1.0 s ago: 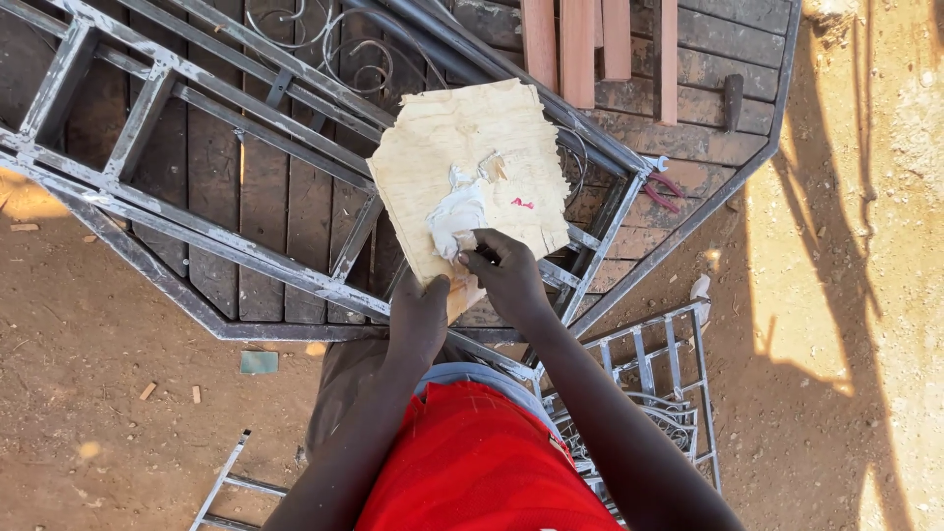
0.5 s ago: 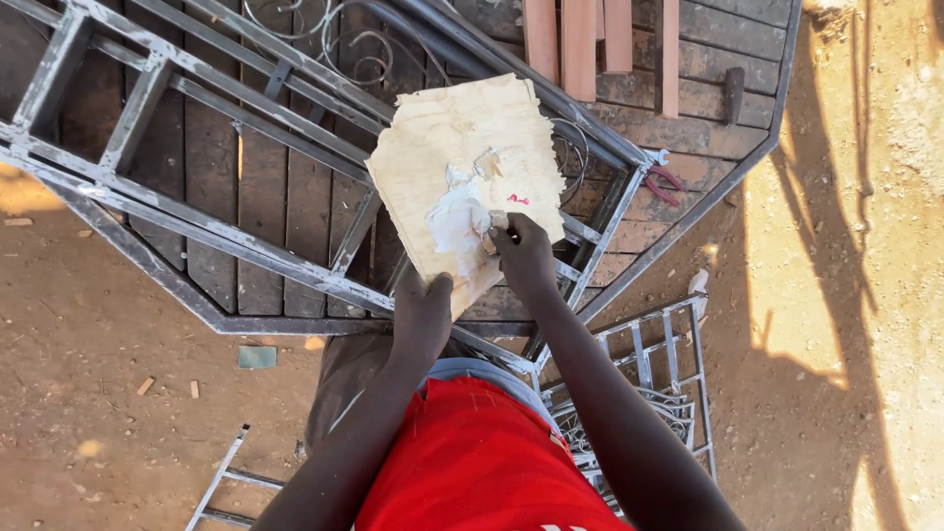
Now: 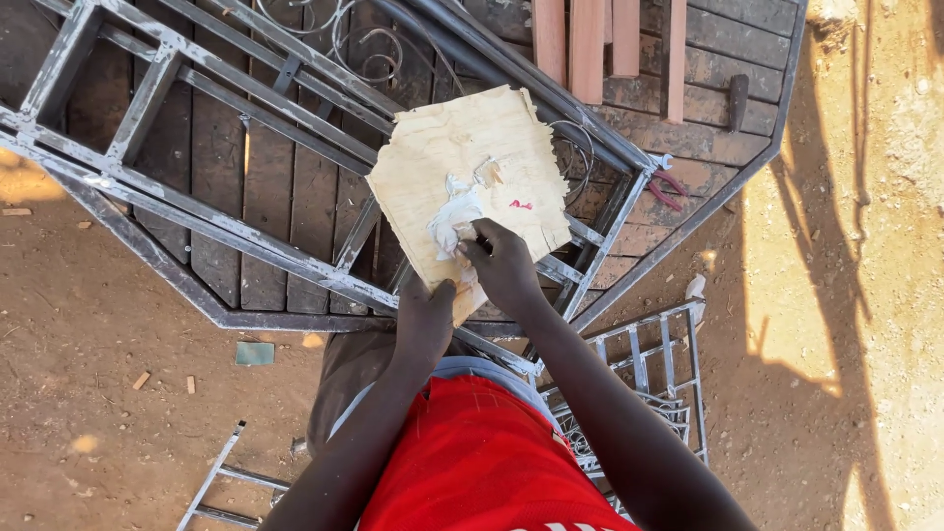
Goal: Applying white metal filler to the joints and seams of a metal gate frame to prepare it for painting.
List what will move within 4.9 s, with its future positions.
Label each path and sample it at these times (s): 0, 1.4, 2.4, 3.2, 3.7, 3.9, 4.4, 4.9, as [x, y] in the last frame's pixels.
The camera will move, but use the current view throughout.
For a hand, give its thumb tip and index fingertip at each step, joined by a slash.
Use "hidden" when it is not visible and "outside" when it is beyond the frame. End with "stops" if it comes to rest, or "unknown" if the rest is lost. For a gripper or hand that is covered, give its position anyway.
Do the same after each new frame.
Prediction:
plywood mixing board with white filler: [469, 186] [477, 186] [466, 190] [477, 194] [483, 201] [480, 195] [478, 188] [475, 186]
small filler spreader: [468, 236] [557, 267] [514, 281] [528, 254] [525, 258] [501, 279] [517, 288] [507, 287]
left hand: [453, 282]/[452, 262] [441, 250]/[418, 254] [436, 263]/[422, 264] [449, 269]/[432, 266] [452, 266]/[434, 259] [448, 270]/[430, 268] [452, 266]/[434, 266] [450, 262]/[434, 260]
right hand: [470, 239]/[469, 231] [558, 284]/[561, 281] [524, 278]/[520, 270] [542, 263]/[544, 264] [537, 257]/[541, 250] [520, 268]/[520, 262] [529, 288]/[524, 285] [523, 295]/[522, 295]

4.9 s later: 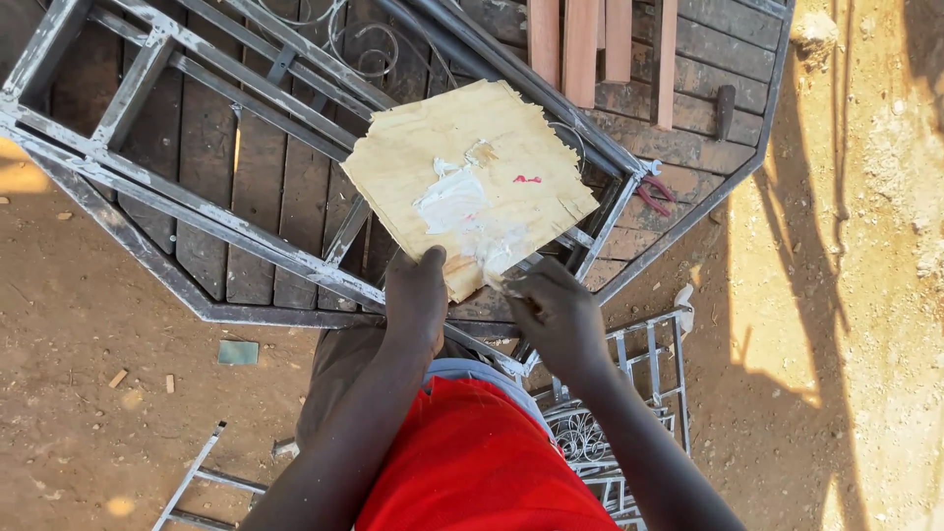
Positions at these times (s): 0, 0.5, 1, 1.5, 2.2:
small filler spreader: [499, 280] [496, 272] [502, 299] [502, 294] [520, 301]
right hand: [514, 289]/[513, 289] [516, 271]/[517, 273] [519, 307]/[520, 309] [519, 299]/[523, 312] [543, 306]/[543, 315]

